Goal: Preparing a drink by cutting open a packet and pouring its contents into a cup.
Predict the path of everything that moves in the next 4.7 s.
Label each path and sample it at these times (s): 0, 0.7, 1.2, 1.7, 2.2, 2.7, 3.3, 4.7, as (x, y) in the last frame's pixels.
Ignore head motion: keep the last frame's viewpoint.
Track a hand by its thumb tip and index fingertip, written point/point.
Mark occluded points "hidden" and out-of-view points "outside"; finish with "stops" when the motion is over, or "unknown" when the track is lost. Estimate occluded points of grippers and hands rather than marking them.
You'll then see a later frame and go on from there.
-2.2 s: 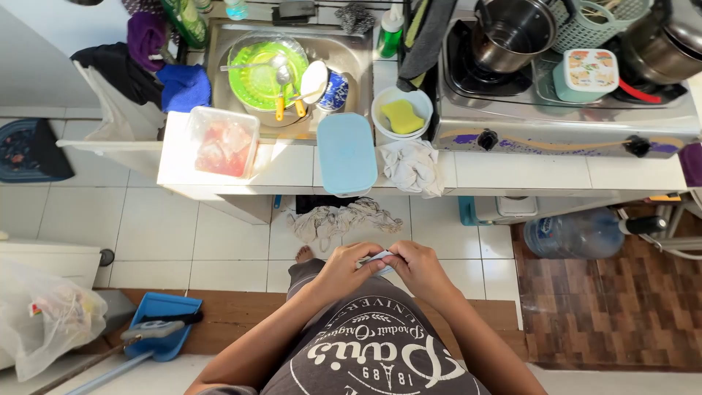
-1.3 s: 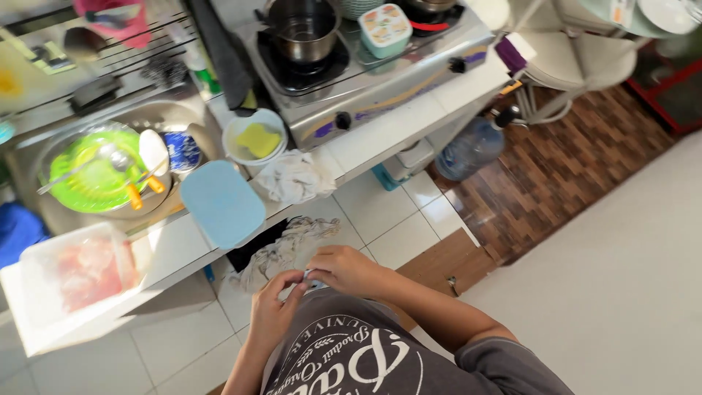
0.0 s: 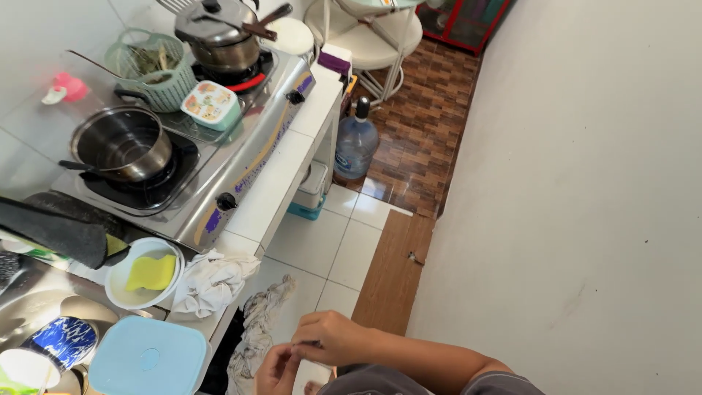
small white packet: (296, 350) (408, 193) (444, 133) (476, 70) (480, 17) outside outside (456, 8)
left hand: (296, 354)/(297, 348) (400, 205)/(397, 206) (443, 138)/(442, 133) (478, 63)/(479, 61) (478, 25)/(478, 27) outside outside (458, 6)/(456, 10)
right hand: (296, 353)/(298, 348) (410, 179)/(408, 177) (444, 125)/(444, 126) (481, 72)/(479, 72) (485, 6)/(484, 6) outside outside (464, 2)/(463, 7)

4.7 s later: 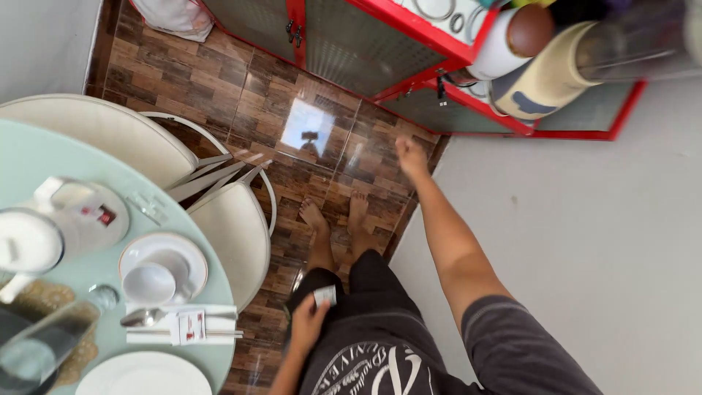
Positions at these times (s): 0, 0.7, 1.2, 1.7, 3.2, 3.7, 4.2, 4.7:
small white packet: (325, 296) (330, 309) (329, 306) (335, 304) (342, 297) (343, 288) (344, 277) (378, 245)
pink-handled scissors: hidden hidden hidden hidden hidden (442, 157) (435, 222) (390, 200)
red-framed glass cabinet door: (441, 112) (442, 107) (447, 107) (451, 159) (452, 157) (452, 157) (459, 163) (466, 137)
left hand: (327, 301)/(327, 296) (333, 312)/(333, 312) (333, 308)/(332, 309) (338, 308)/(338, 306) (345, 301)/(345, 300) (346, 291)/(346, 291) (347, 282)/(346, 282) (381, 251)/(380, 241)
right hand: (398, 141)/(396, 141) (411, 94)/(407, 93) (411, 94)/(405, 88) (414, 198)/(406, 202) (474, 101)/(465, 99) (459, 184)/(464, 176) (437, 221)/(438, 205) (408, 202)/(400, 181)

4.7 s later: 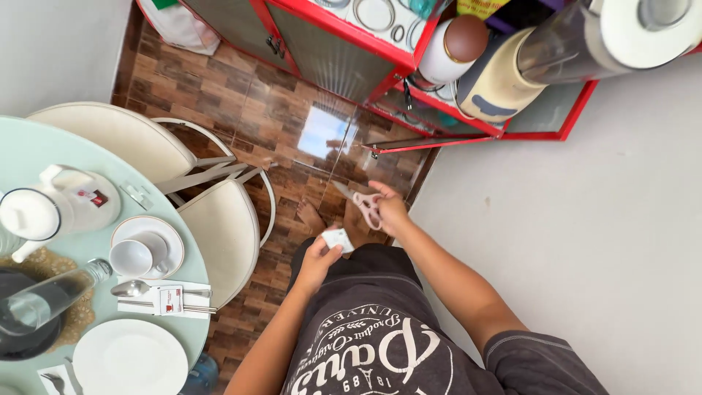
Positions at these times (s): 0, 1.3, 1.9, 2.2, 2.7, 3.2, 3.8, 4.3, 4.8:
small white packet: (338, 240) (350, 219) (339, 241) (337, 238) (291, 261) (229, 298) (133, 327) (98, 320) (116, 323)
pink-handled scissors: (360, 201) (323, 207) (312, 230) (307, 228) (261, 242) (183, 290) (76, 277) (12, 281) (24, 289)
red-framed glass cabinet door: (433, 143) (431, 118) (433, 118) (421, 117) (421, 117) (421, 117) hidden hidden hidden
left hand: (339, 246)/(341, 236) (354, 224)/(353, 218) (341, 245)/(344, 239) (339, 246)/(339, 238) (294, 273)/(295, 256) (232, 314)/(231, 296) (129, 345)/(118, 323) (100, 340)/(83, 324) (114, 341)/(96, 325)
right hand: (377, 203)/(370, 184) (391, 125)/(406, 106) (394, 120)/(411, 99) (405, 134)/(408, 121) (313, 241)/(291, 226) (226, 325)/(203, 272) (133, 308)/(93, 279) (89, 305)/(39, 286) (90, 309)/(46, 294)

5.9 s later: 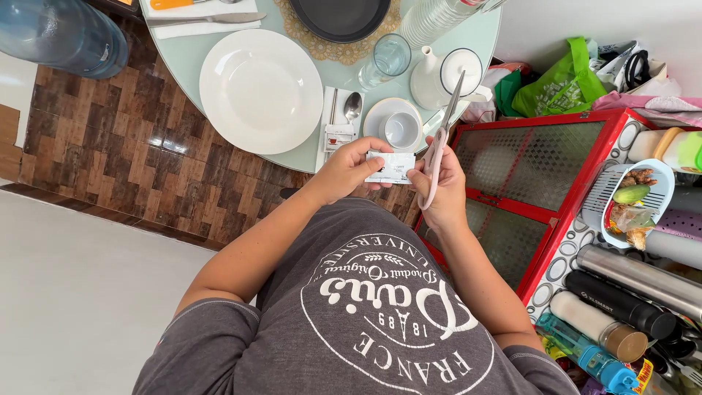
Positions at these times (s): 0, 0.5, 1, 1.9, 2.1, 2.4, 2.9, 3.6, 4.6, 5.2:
small white packet: (391, 167) (383, 162) (382, 174) (378, 184) (377, 186) (379, 185) (385, 181) (392, 183) (379, 183) (371, 174)
pink-handled scissors: (441, 136) (433, 133) (434, 135) (428, 139) (423, 140) (427, 137) (426, 134) (431, 129) (398, 130) (397, 122)
left hand: (382, 160)/(393, 154) (375, 156)/(386, 149) (381, 169)/(388, 144) (387, 171)/(394, 155) (390, 168)/(394, 154) (392, 164)/(395, 151) (393, 165)/(398, 153) (397, 167)/(391, 163) (385, 180)/(374, 175) (385, 171)/(365, 173)
right hand: (410, 172)/(425, 139) (403, 167)/(418, 137) (403, 169)/(418, 140) (398, 173)/(414, 141) (397, 177)/(411, 143) (401, 175)/(412, 142) (403, 176)/(411, 139) (408, 172)/(417, 130) (391, 167)/(386, 129) (391, 158)/(387, 120)

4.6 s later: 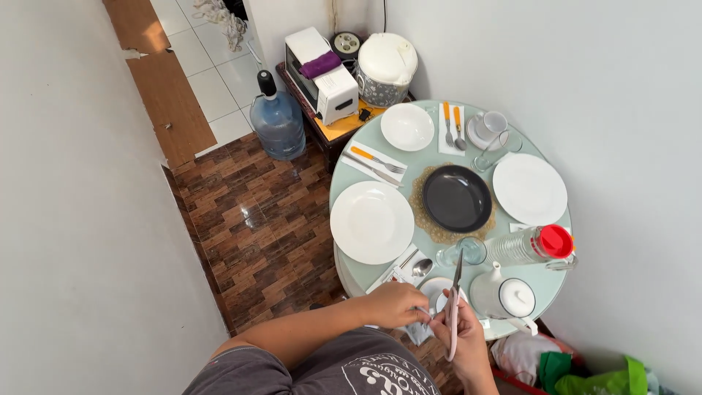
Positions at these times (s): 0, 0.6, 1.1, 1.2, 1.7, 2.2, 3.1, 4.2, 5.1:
left hand: (428, 324)/(420, 316) (433, 315)/(415, 308) (434, 307)/(429, 307) (435, 310)/(429, 309) (427, 320)/(423, 316) (423, 316)/(419, 311) (432, 322)/(430, 316) stops

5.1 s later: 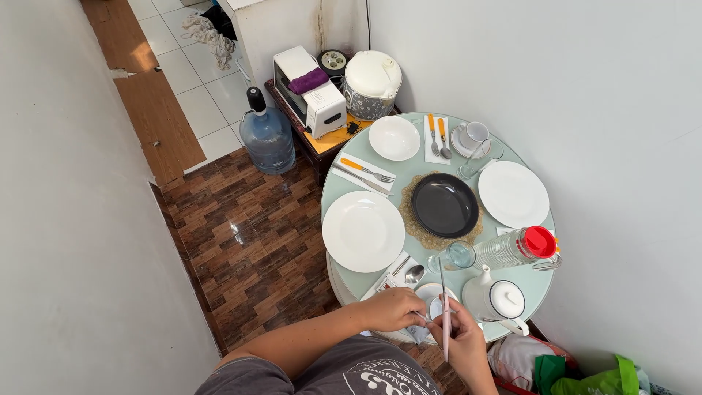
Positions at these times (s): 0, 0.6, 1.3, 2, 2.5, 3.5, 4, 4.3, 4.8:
small white packet: (420, 328) (417, 332) (415, 327) (412, 327) (402, 331) (425, 316) (415, 330) (413, 314) (409, 320)
left hand: (424, 327)/(418, 322) (424, 335)/(414, 324) (419, 332)/(418, 323) (415, 324)/(415, 320) (412, 326)/(415, 323) (427, 322)/(421, 315) (421, 316)/(429, 322) (415, 312)/(414, 308) (417, 311)/(418, 312)

